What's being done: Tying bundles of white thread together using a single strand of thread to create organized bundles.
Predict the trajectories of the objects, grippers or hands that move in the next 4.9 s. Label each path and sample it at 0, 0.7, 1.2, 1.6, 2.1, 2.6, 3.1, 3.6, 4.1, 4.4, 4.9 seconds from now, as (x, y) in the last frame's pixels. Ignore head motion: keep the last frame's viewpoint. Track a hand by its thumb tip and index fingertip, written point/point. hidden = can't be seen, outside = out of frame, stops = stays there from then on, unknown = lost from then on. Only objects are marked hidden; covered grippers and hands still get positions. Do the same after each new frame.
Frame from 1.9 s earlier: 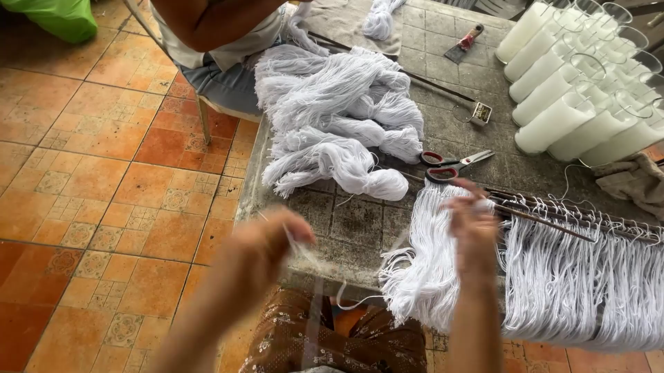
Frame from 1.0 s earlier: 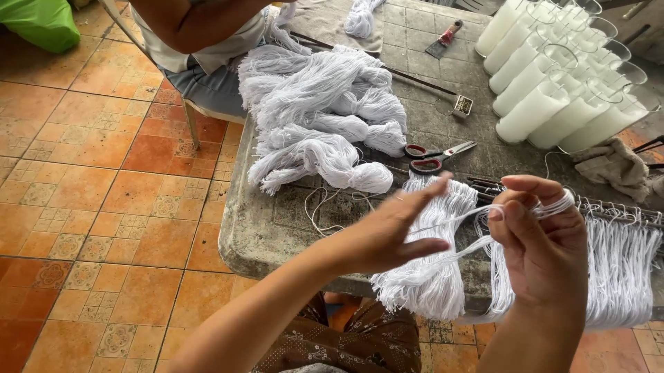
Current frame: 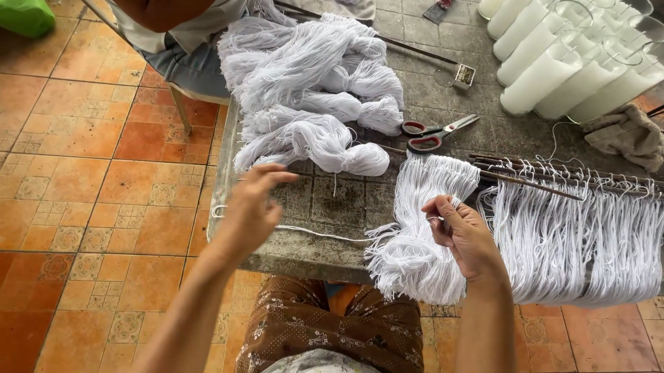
single white thread strand: (301, 231) (302, 222) (298, 228) (298, 230) (333, 236) (342, 242) (302, 234) (389, 206) (366, 219) (318, 218) (322, 221)
small bunch of white threads: (452, 204) (465, 207) (471, 207) (398, 233) (464, 233) (465, 235) (437, 243) (502, 240) (502, 257) (522, 276) (472, 254)
left hand: (273, 208)/(297, 179) (384, 234)/(381, 231) (403, 215)/(396, 213) (387, 241)/(388, 238) (322, 241)/(322, 235) (345, 235)/(343, 227) (410, 245)/(407, 241) (332, 209)/(338, 199) (289, 199)/(292, 198) (378, 230)/(383, 223) (413, 241)/(412, 237)
right hand: (440, 198)/(425, 209) (442, 203)/(434, 200) (457, 199)/(444, 191) (412, 227)/(390, 223) (444, 224)/(431, 210) (439, 232)/(429, 237) (412, 243)/(400, 229) (566, 214)/(555, 205) (550, 231)/(536, 226) (488, 319)/(482, 308) (444, 257)/(437, 251)

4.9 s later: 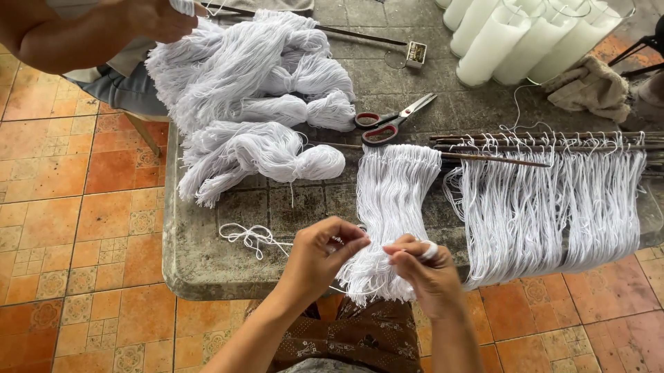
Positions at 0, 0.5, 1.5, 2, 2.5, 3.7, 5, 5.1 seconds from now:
red and black scissors: (393, 121) (393, 121) (393, 121) (393, 121) (393, 121) (394, 268) (408, 144) (421, 120)
single white thread strand: (265, 240) (274, 264) (294, 209) (332, 214) (449, 186) (482, 201) (458, 207) (461, 207)
small bunch of white threads: (428, 250) (404, 252) (497, 251) (538, 264) (483, 192) (512, 212) (491, 214) (496, 217)
left hand: (364, 246)/(363, 242) (371, 269)/(366, 273) (146, 192)/(145, 182) (202, 208)/(202, 194) (463, 180)/(445, 185) outside (429, 173)/(414, 160) (420, 142)/(411, 122)
right hand: (401, 257)/(394, 252) (380, 263)/(369, 252) (549, 216)/(543, 221) (589, 221)/(581, 226) (443, 187)/(432, 182) (484, 208)/(464, 197) (464, 211)/(452, 214) (466, 212)/(452, 212)

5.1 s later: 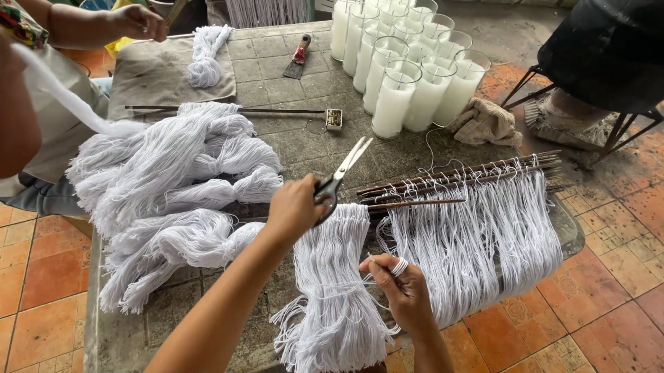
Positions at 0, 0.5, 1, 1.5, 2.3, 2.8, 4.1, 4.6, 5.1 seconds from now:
red and black scissors: (336, 180) (320, 187) stops
single white thread strand: (367, 264) (361, 259) (270, 283) (249, 287) (188, 300) (120, 298) (204, 303) (193, 305) (193, 305)
small bunch of white threads: (399, 267) (380, 275) (292, 298) (263, 306) (319, 276) (333, 284) (341, 305) (240, 332) (262, 314)
left hand: (329, 205)/(319, 188) (319, 270)/(325, 244) (233, 303)/(236, 300) (209, 315)/(213, 312) (254, 316)/(258, 304) (42, 269)/(59, 274) (148, 340)/(151, 327) outside (172, 359)/(180, 350)
right hand: (372, 269)/(361, 271) (349, 276)/(336, 266) (260, 301)/(252, 300) (231, 308)/(225, 316) (323, 253)/(308, 262) (317, 286)/(310, 302) (346, 275)/(339, 261) (219, 343)/(216, 360) (247, 320)/(251, 345)

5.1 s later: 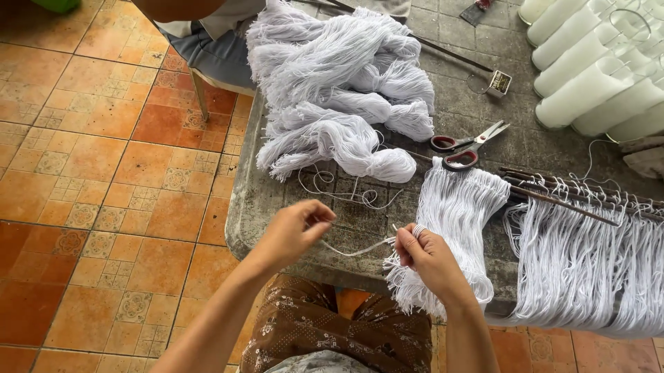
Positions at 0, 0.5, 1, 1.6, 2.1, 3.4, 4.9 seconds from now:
small bunch of white threads: (417, 231) (416, 231) (417, 244) (435, 240) (540, 221) (411, 223) (451, 239)
left hand: (328, 230)/(333, 226) (342, 267)/(336, 265) (387, 240)/(381, 232) (407, 244)/(403, 196) (322, 212)/(328, 229) (367, 230)/(369, 222) (415, 244)/(423, 234)
right hand: (400, 230)/(395, 252) (393, 236)/(379, 236) (393, 251)/(376, 257) (406, 248)/(390, 242) (513, 201)/(514, 207) (372, 239)/(371, 225) (423, 247)/(423, 245)

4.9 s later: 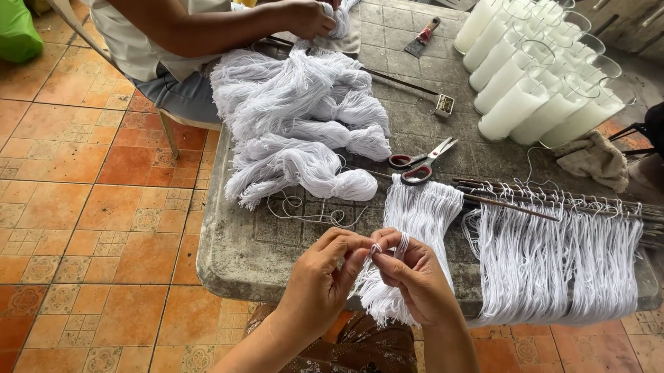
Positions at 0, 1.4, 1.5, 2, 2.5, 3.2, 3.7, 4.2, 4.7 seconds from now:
single white thread strand: (316, 216) (316, 216) (316, 216) (316, 216) (316, 216) (290, 213) (310, 225) (351, 237) (324, 253)
small bunch of white threads: (400, 246) (405, 245) (406, 245) (386, 245) (387, 252) (420, 339) (368, 259) (513, 299) (393, 252)
left hand: (363, 252)/(372, 243) (367, 246)/(364, 248) (365, 241)/(361, 248) (368, 243)/(357, 243) (371, 259)/(366, 261) (350, 231)/(344, 230) (355, 266)/(356, 261) (270, 218)/(277, 208) (307, 245)/(307, 239)
right hand: (377, 256)/(377, 254) (369, 254)/(369, 252) (370, 253)/(370, 251) (378, 252)/(377, 257) (400, 231)/(374, 222) (481, 312)/(470, 340) (376, 249)/(368, 248) (609, 265)/(597, 257) (371, 255)/(359, 257)

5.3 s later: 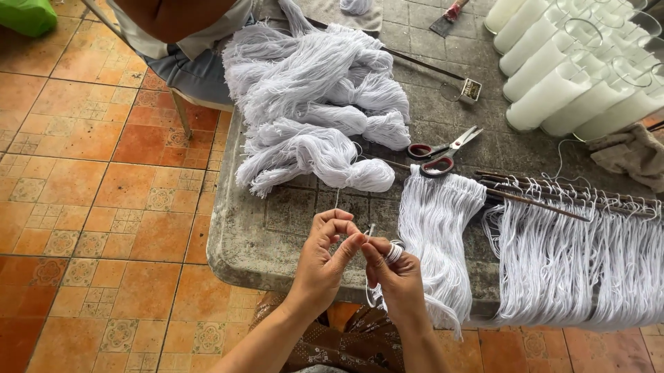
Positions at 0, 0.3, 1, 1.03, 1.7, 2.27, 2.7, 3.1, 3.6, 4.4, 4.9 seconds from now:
single white thread strand: (365, 236) (359, 280) (379, 251) (385, 248) (376, 226) (357, 215) (377, 221) (351, 239) (313, 264) (390, 249) (388, 250)
small bunch of white threads: (394, 253) (393, 254) (418, 242) (427, 240) (448, 238) (426, 242) (435, 230) (402, 229) (420, 248) (416, 247) (409, 240)
left hand: (360, 236)/(359, 240) (361, 235)/(361, 240) (379, 270)/(389, 258) (372, 267)/(382, 265) (312, 241)/(314, 224) (287, 210)/(288, 202) (347, 226)/(351, 220) (348, 253)/(345, 254) (372, 255)/(378, 244) (381, 247)/(376, 240) (384, 250)/(381, 251)
right hand: (365, 251)/(355, 245) (363, 256)/(354, 247) (389, 237)/(383, 244) (400, 235)/(394, 238) (473, 211)/(472, 207) (449, 219)/(444, 212) (397, 235)/(402, 209) (357, 238)/(355, 228) (386, 257)/(379, 251) (392, 253)/(390, 251) (390, 243)/(389, 248)

